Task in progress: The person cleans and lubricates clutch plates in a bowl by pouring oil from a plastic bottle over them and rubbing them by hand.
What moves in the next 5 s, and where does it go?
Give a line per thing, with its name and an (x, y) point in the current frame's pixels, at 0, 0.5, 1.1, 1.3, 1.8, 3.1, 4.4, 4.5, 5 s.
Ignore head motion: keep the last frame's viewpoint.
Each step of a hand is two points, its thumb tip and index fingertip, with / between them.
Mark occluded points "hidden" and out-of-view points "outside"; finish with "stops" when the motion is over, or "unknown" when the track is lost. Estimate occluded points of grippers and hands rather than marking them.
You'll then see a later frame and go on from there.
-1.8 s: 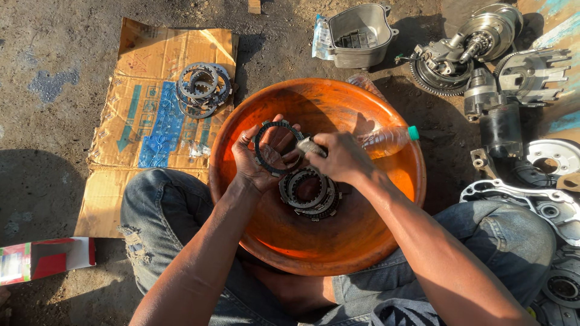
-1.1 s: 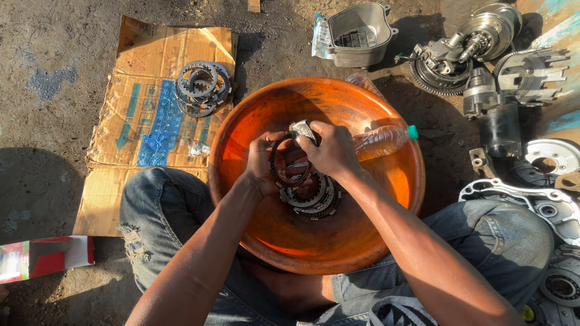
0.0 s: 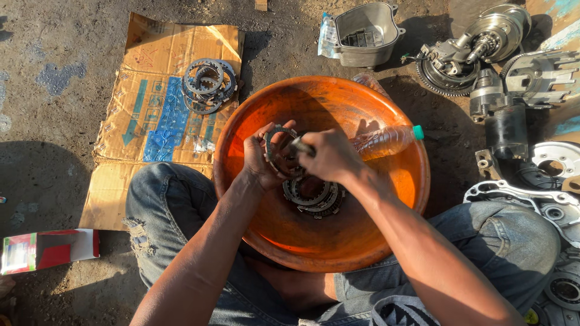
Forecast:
dark clutch friction plate ring: (285, 152) (289, 122) (283, 138) (292, 152) (287, 146) (269, 141) (294, 162) (295, 159) (278, 141)
small brush with metal ferrule: (302, 147) (310, 130) (319, 110) (288, 128) (280, 152) (286, 163) (294, 130) (301, 125) (308, 154)
left hand: (270, 123)/(295, 123) (264, 121)/(280, 130) (257, 123)/(277, 131) (272, 125)/(295, 128) (268, 119)/(299, 121) (236, 120)/(273, 117) (276, 124)/(309, 137) (278, 124)/(313, 138) (251, 115)/(288, 118)
right hand: (302, 154)/(306, 156) (320, 131)/(323, 136) (324, 113)/(326, 114) (292, 130)/(293, 134) (279, 159)/(290, 159) (288, 170)/(292, 162) (297, 134)/(301, 137) (304, 130)/(308, 140) (316, 156)/(319, 158)

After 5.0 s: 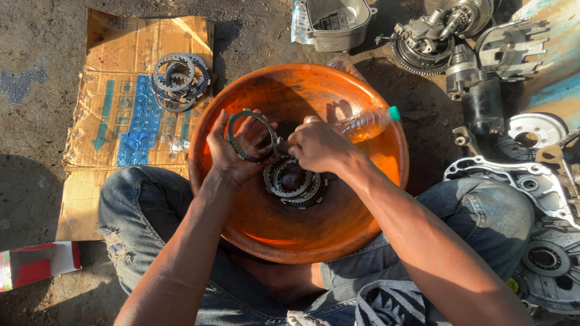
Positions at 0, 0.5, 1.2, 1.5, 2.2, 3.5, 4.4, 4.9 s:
dark clutch friction plate ring: (252, 136) (255, 139) (275, 152) (275, 153) (278, 153) (262, 142) (270, 145) (275, 148)
plastic oil bottle with green cap: (360, 126) (356, 132) (333, 86) (325, 85) (320, 87) (313, 102) (332, 80) (334, 78)
left hand: (222, 111)/(261, 111) (227, 115)/(267, 116) (253, 122)/(287, 131) (254, 123)/(290, 129) (258, 120)/(292, 134) (231, 120)/(273, 122) (242, 121)/(288, 126) (251, 120)/(294, 127)
right hand: (291, 148)/(296, 150) (337, 153)/(325, 120) (326, 91)/(326, 72) (316, 92)/(319, 75) (311, 95)/(315, 76) (299, 119)/(309, 89) (318, 89)/(326, 70) (320, 86)/(326, 72)

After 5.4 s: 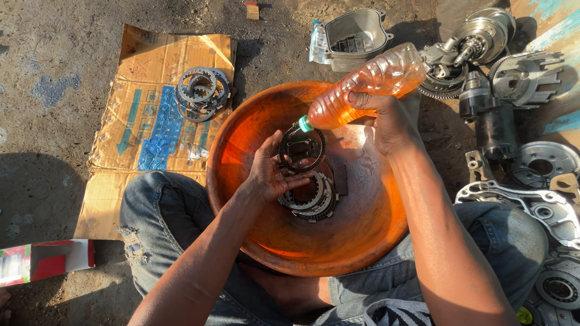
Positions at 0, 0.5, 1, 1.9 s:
dark clutch friction plate ring: (301, 148) (296, 153) (301, 135) (289, 138)
plastic oil bottle with green cap: (365, 88) (354, 97) (387, 91) (380, 85)
left hand: (274, 132)/(298, 151) (281, 138)/(290, 156) (314, 144)/(296, 122) (267, 122)/(290, 114)
right hand: (351, 96)/(357, 78) (339, 105)/(346, 86) (381, 85)/(381, 82) (378, 81)/(376, 74)

